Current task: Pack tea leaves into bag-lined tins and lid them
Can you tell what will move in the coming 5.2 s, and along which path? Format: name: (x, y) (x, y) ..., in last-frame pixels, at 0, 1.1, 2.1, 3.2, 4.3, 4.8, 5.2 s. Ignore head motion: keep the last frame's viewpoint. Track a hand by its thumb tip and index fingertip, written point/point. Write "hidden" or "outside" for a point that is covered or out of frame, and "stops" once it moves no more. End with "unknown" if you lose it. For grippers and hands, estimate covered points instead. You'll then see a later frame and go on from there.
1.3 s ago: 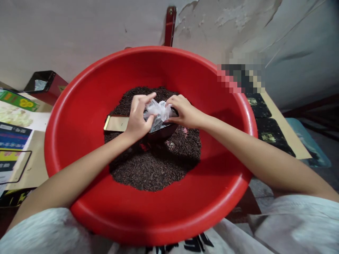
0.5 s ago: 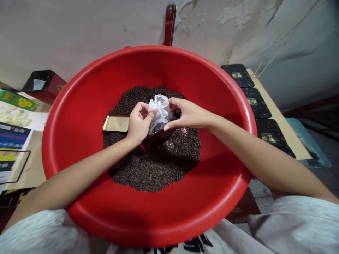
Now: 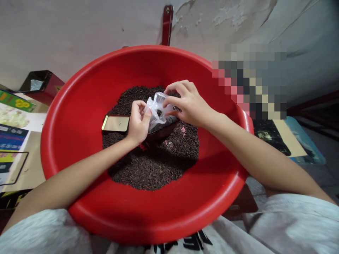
black tin lid: (115, 124) (115, 124) (115, 124) (115, 124) (116, 124) (114, 90) (144, 107)
clear plastic liner bag: (160, 111) (161, 106) (159, 108) (164, 121) (153, 121) (148, 121) (156, 124)
left hand: (152, 109)/(147, 107) (139, 117)/(140, 103) (158, 119)/(156, 113) (165, 125)/(164, 119) (126, 133)/(120, 130) (111, 93)/(109, 93) (135, 113)/(132, 107)
right hand: (165, 113)/(161, 106) (175, 117)/(170, 101) (160, 119)/(160, 121) (161, 109)/(162, 111) (156, 137)/(145, 116) (150, 125)/(147, 112) (166, 96)/(164, 87)

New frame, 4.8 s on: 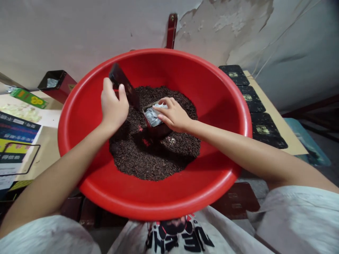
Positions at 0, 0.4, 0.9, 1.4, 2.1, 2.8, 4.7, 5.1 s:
red tea tin: (158, 129) (158, 129) (158, 129) (167, 126) (166, 125) (164, 124) (166, 127) (165, 136)
black tin lid: (124, 85) (150, 101) (160, 108) (163, 112) (162, 115) (164, 117) (166, 121) (164, 119)
clear plastic liner bag: (154, 115) (160, 118) hidden hidden hidden hidden hidden hidden
left hand: (122, 88)/(120, 87) (142, 107)/(139, 102) (151, 116)/(144, 113) (160, 123)/(148, 106) (165, 131)/(167, 117) (149, 108)/(154, 115) unknown
right hand: (155, 118)/(152, 108) (170, 92)/(169, 85) (170, 102)/(164, 92) (167, 99)/(163, 97) (161, 111)/(162, 99) (162, 99)/(161, 109) (159, 111)/(159, 104) (156, 140)/(176, 120)

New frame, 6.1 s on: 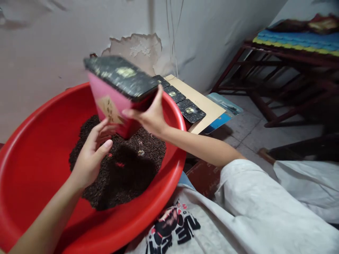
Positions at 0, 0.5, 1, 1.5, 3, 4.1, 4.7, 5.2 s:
red tea tin: (118, 104) (238, 52) (193, 91) hidden (180, 93) (174, 88) stops
black tin lid: (122, 75) (283, 20) (201, 77) hidden (180, 84) (171, 79) stops
left hand: (115, 139)/(117, 126) (171, 206)/(164, 176) (170, 201)/(166, 182) (163, 192)/(162, 187) (168, 193)/(163, 189) (171, 197)/(165, 184) (35, 166)/(49, 157) outside
right hand: (121, 112)/(150, 78) (251, 64)/(292, 44) (194, 91)/(212, 79) unknown

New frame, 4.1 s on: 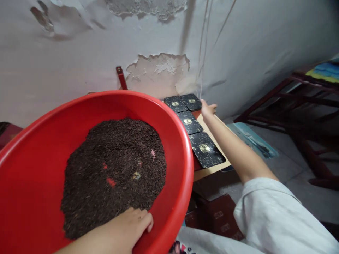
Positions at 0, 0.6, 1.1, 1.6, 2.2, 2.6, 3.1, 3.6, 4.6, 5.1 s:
red tea tin: (8, 134) (8, 134) (9, 149) outside outside (51, 158) (104, 143) (117, 139) (94, 168) (99, 171)
black tin lid: hidden outside outside outside outside (49, 180) (105, 156) (59, 135) (61, 167) (61, 167)
clear plastic liner bag: hidden hidden hidden hidden outside (69, 145) (111, 135) (125, 129) (121, 144) (119, 152)
left hand: outside/(147, 237) (25, 166)/(42, 159) (6, 154)/outside outside outside (64, 175)/(68, 175) (115, 155)/(115, 152) (66, 135)/(70, 133) (107, 161)/(113, 156) (114, 159)/(118, 158)
right hand: (202, 101)/(210, 104) (118, 229)/(118, 209) (126, 172)/(127, 166) (98, 165)/(100, 161) (8, 150)/outside unknown

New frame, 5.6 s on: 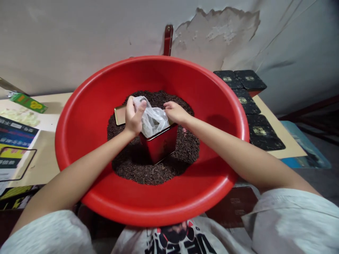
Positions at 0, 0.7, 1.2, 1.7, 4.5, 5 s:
clear plastic liner bag: (152, 119) (157, 113) (152, 120) (158, 124) (166, 125) (163, 124)
left hand: (143, 99)/(141, 106) (136, 99)/(139, 93) (148, 135)/(151, 133) (154, 141)/(148, 143) (172, 146)/(162, 147) (147, 105)/(144, 113)
right hand: (162, 105)/(161, 104) (170, 94)/(166, 95) (165, 123)/(161, 131) (166, 130)/(160, 127) (172, 116)/(176, 122) (177, 90)/(173, 103)

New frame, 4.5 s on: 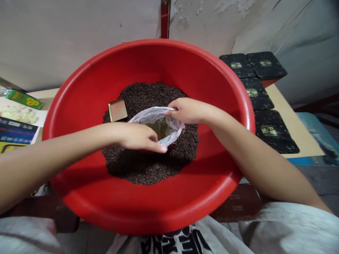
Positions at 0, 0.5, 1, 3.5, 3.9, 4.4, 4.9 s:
red tea tin: (159, 145) (159, 145) (159, 145) (158, 140) (153, 123) (150, 114) (153, 100)
clear plastic liner bag: (158, 125) (152, 125) (152, 125) (157, 115) (148, 96) (142, 82) (150, 59)
left hand: (162, 149)/(153, 148) (125, 108)/(127, 115) (143, 107)/(136, 95) (150, 149)/(149, 126) (146, 130)/(147, 115) (144, 127)/(142, 114) (168, 135)/(163, 129)
right hand: (164, 115)/(169, 121) (169, 83)/(167, 99) (167, 96)/(176, 87) (159, 158)/(169, 157) (165, 134)/(168, 129) (151, 119)/(161, 88) (152, 106)/(169, 74)

